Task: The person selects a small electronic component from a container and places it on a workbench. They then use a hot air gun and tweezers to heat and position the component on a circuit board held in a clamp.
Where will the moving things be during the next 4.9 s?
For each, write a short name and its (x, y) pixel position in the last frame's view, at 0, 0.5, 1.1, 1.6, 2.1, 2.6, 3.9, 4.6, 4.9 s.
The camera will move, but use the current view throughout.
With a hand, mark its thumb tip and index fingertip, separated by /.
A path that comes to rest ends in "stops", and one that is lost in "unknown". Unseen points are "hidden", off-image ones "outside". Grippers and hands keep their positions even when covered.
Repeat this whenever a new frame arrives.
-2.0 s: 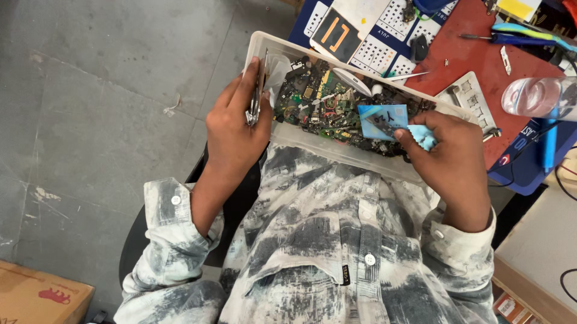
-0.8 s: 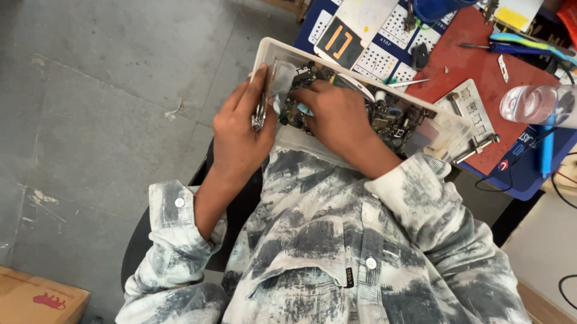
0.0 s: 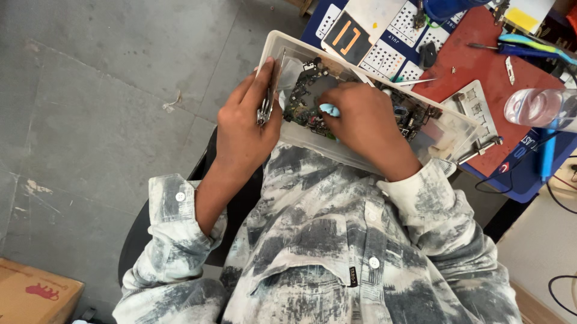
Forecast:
clear plastic box of scrap circuit boards: (370, 106) (369, 108) (367, 111) (363, 117) (363, 123) (356, 125) (357, 127) (369, 129) (371, 129)
black phone screen assembly: (270, 90) (270, 92) (271, 96) (260, 95) (245, 103) (244, 96) (249, 101) (261, 109) (262, 106)
light blue cloth: (329, 110) (326, 110) (366, 117) (410, 136) (365, 187) (368, 167) (368, 138) (410, 156) (422, 159)
small blue circuit board: hidden hidden hidden hidden hidden hidden (363, 118) (398, 132) (413, 138)
left hand: (274, 100)/(269, 56) (274, 102)/(269, 57) (276, 104)/(273, 62) (270, 104)/(267, 79) (273, 106)/(270, 100) (274, 102)/(268, 109) (272, 107)/(274, 85) (278, 111)/(280, 78) (281, 109)/(282, 81)
right hand: (325, 113)/(323, 107) (325, 113)/(319, 102) (347, 129)/(363, 104) (413, 140)/(411, 106) (372, 189)/(342, 151) (375, 173)/(370, 123) (354, 134)/(382, 102) (401, 153)/(412, 143) (415, 150)/(421, 139)

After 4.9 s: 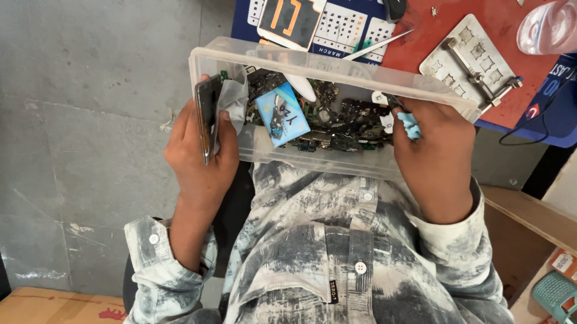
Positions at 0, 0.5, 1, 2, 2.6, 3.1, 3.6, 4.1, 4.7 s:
clear plastic box of scrap circuit boards: (332, 108) (330, 109) (334, 109) (299, 106) (294, 116) outside outside outside outside
black phone screen assembly: (207, 115) (207, 117) (205, 115) (232, 104) (244, 106) (244, 106) hidden hidden hidden
light blue cloth: (409, 125) (417, 146) (422, 159) (410, 123) (426, 127) (531, 93) (512, 126) (500, 132) (498, 107)
small blue circuit board: (392, 102) (379, 120) (390, 137) (375, 98) (385, 104) (512, 57) (498, 92) (485, 100) (477, 73)
left hand: (222, 115)/(207, 86) (222, 117)/(209, 84) (219, 116)/(206, 82) (261, 143)/(211, 62) (178, 109)/(180, 104) outside outside unknown
right hand: (399, 116)/(402, 101) (387, 138)/(372, 142) (404, 143)/(396, 160) (387, 116)/(384, 110) (396, 123)/(386, 130) (515, 76)/(517, 73) (501, 113)/(499, 106) (486, 120)/(486, 116) (481, 96)/(481, 90)

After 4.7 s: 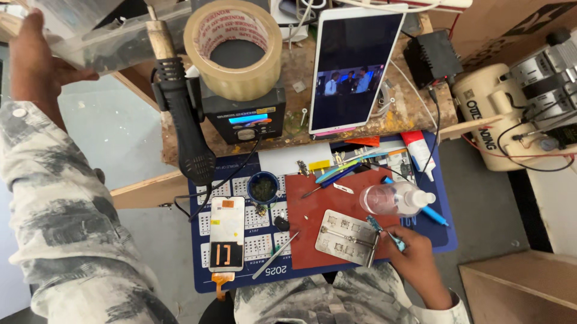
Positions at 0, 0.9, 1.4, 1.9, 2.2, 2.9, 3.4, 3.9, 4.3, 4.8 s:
light blue cloth: (398, 243) (388, 235) (375, 244) (381, 251) (367, 250) (308, 211) stops
small blue circuit board: (374, 223) (361, 219) (347, 244) (348, 262) (335, 260) (333, 261) (337, 256) stops
metal tweezers: (275, 256) (275, 256) (275, 256) (275, 256) (275, 256) (275, 256) (273, 275) (299, 281) (323, 314) (281, 276)
left hand: (35, 12)/(53, 19) (59, 62)/(70, 46) (331, 266)/(324, 247) (334, 273)/(332, 267) (327, 266)/(325, 260) (321, 270)/(326, 259) (298, 267)/(296, 260) (288, 293)/(285, 289) (328, 321)/(321, 298) (289, 274)/(290, 265)
right hand: (385, 237)/(384, 231) (373, 234)/(369, 235) (365, 247)/(362, 242) (362, 256)/(361, 251) (372, 263)/(367, 242) (367, 244)/(356, 232) (441, 247)/(474, 253) (326, 289)/(319, 280) (343, 294)/(342, 288) (393, 264)/(400, 260)

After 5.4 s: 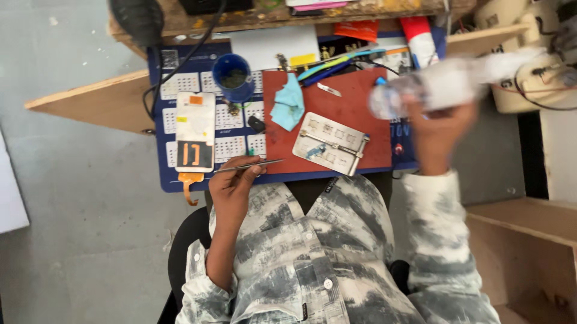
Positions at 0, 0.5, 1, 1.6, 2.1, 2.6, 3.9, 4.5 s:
light blue cloth: (288, 103) (288, 103) (288, 103) (274, 98) (277, 104) (274, 93) (275, 97) (274, 86)
metal tweezers: (250, 165) (248, 162) (249, 160) (252, 161) (262, 163) (280, 109) (283, 101) (238, 126)
clear spray bottle: (444, 86) (432, 48) outside stops
blue soldering iron: (325, 74) (325, 74) (325, 74) (325, 74) (325, 74) (314, 77) (361, 93) (386, 84)
left hand: (259, 167)/(258, 158) (255, 163)/(255, 156) (256, 161)/(258, 157) (257, 161)/(259, 156) (265, 159)/(264, 156) (280, 122)/(280, 111) (282, 114)/(278, 97) (244, 144)/(247, 139)

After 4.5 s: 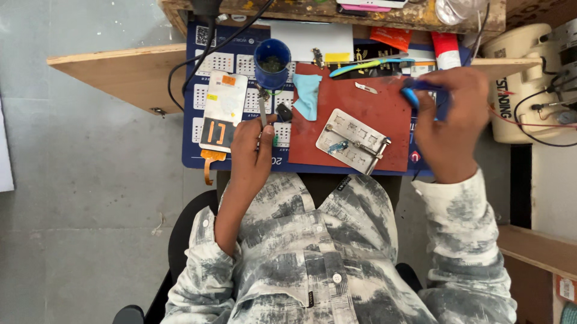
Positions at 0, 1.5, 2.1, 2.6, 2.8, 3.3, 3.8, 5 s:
metal tweezers: (262, 110) (321, 111) (314, 104) (305, 101) (308, 103) (327, 122) (332, 119) (298, 100)
blue soldering iron: (419, 85) (366, 146) (368, 146) (380, 143) (377, 152) (376, 150) (382, 156) (393, 135)
blue cup of tip-cleaning wool: (272, 62) (334, 102) (333, 103) (335, 105) (336, 106) (344, 111) (351, 110) (330, 104)
left hand: (270, 125)/(272, 122) (324, 119)/(310, 109) (330, 122)/(316, 98) (335, 119)/(322, 91) (334, 120)/(323, 93) (335, 127)/(323, 114) (335, 131)/(328, 118) (329, 125)/(306, 102)
right hand: (423, 90)/(432, 86) (349, 134)/(343, 124) (357, 144)/(365, 140) (361, 138)/(368, 135) (361, 141)/(369, 140) (363, 143)/(371, 144) (360, 148)/(366, 147) (408, 139)/(410, 140)

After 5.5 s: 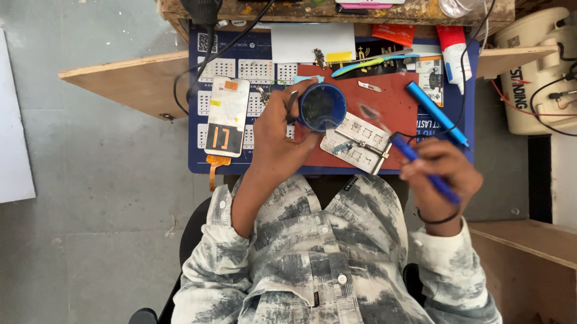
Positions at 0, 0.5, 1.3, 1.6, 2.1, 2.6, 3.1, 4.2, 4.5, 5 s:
metal tweezers: (291, 103) (283, 103) (237, 65) (233, 64) (231, 63) (226, 120) (225, 120) (274, 89) (303, 63) (315, 92)
blue soldering iron: (410, 155) (381, 173) (509, 193) (546, 199) (447, 154) (448, 153) (473, 105) (437, 101) (435, 99) (442, 102)
blue cup of tip-cleaning wool: (322, 107) (316, 103) (265, 71) (260, 70) (265, 70) (272, 66) stops
left hand: (323, 126)/(298, 107) (319, 125)/(293, 98) (275, 88)/(247, 69) (273, 87)/(243, 78) (274, 85)/(242, 74) (259, 108)/(238, 109) (254, 106)/(235, 110) (287, 106)/(301, 107) (318, 79)/(323, 71) (325, 98)/(330, 92)
right hand: (404, 166)/(414, 164) (383, 182)/(380, 184) (516, 155)/(524, 144) (551, 175)/(545, 177) (451, 159)/(452, 153) (463, 154)/(455, 153) (473, 104)/(477, 101) (444, 93)/(443, 91) (435, 99)/(431, 99) (444, 100)/(440, 101)

